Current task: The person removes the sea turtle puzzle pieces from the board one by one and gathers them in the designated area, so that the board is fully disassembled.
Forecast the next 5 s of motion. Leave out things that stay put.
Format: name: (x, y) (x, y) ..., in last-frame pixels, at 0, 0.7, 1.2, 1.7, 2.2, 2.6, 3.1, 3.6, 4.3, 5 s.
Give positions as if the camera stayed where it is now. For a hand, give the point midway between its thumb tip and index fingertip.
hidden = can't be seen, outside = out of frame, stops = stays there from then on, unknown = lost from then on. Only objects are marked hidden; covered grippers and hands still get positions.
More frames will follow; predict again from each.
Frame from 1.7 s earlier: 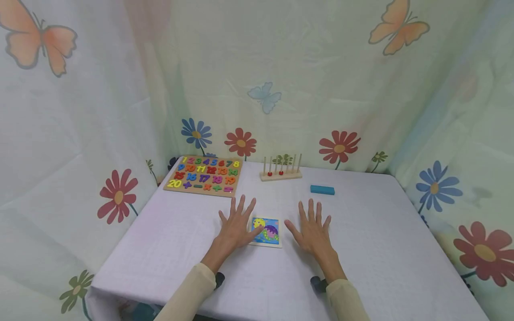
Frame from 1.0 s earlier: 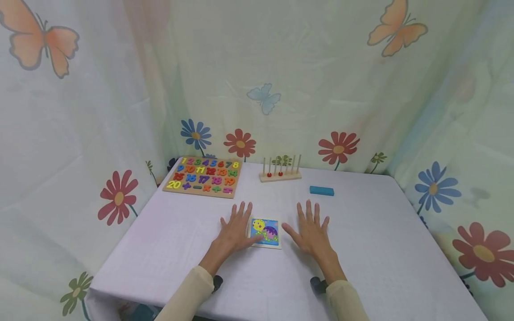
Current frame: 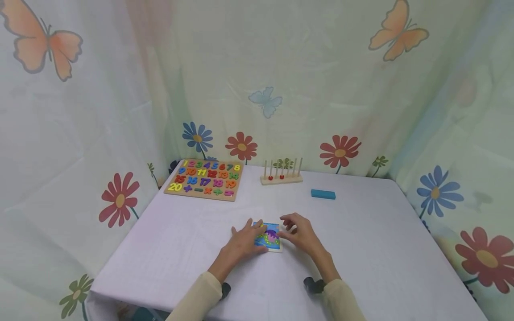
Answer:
left hand: (278, 237) (279, 238) (270, 236) (268, 236) (271, 243) (271, 248) stops
right hand: (290, 225) (285, 226) (279, 227) (272, 226) stops

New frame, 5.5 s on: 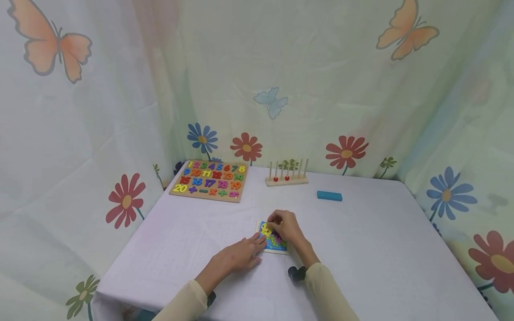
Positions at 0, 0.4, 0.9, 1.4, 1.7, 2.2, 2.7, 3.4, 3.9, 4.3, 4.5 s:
blue puzzle piece with yellow turtle head: (265, 226) (266, 225) (279, 219) (292, 223) (297, 227) (298, 230) (297, 231) (297, 231) (297, 230) hidden hidden
right hand: (279, 223) (280, 222) (293, 214) (305, 217) (311, 223) (311, 226) (311, 226) (311, 226) (301, 216) (287, 222) (285, 226)

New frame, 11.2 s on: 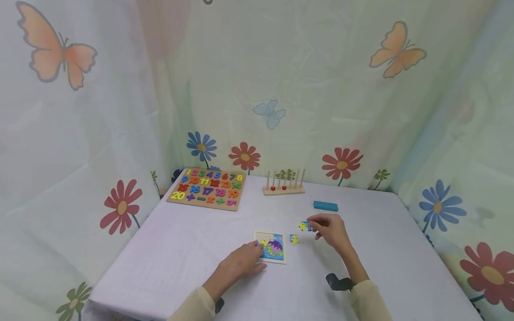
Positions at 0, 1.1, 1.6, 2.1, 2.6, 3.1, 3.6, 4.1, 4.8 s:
blue and yellow puzzle piece: (306, 226) (306, 238) (305, 239) (305, 239) (305, 239) (306, 240) hidden hidden hidden
right hand: (319, 223) (320, 236) (320, 237) (320, 237) (320, 238) (314, 230) (297, 221) (287, 230) (289, 237)

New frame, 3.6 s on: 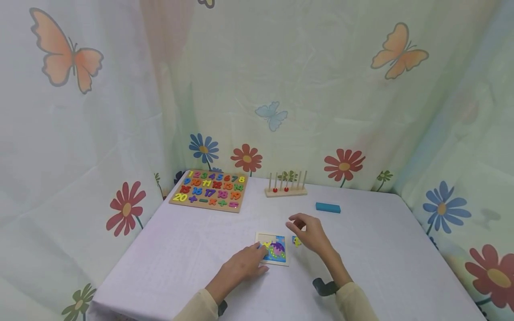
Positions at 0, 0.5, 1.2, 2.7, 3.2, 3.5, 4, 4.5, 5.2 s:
right hand: (299, 223) (289, 231) (291, 239) (291, 241) (290, 240) (291, 240) (291, 240) (290, 239) (291, 235)

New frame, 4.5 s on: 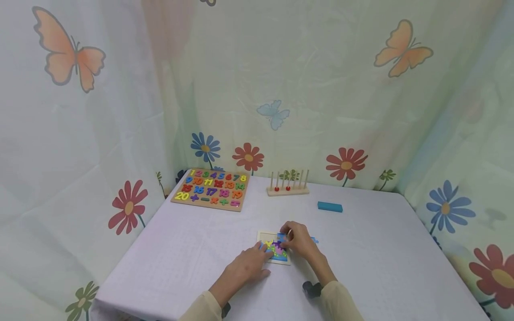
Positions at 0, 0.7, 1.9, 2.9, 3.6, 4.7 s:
blue and purple corner puzzle piece: (282, 238) (282, 238) (288, 227) (306, 221) (322, 223) (325, 241)
right hand: (291, 238) (293, 234) (300, 222) (318, 215) (334, 218) (337, 235)

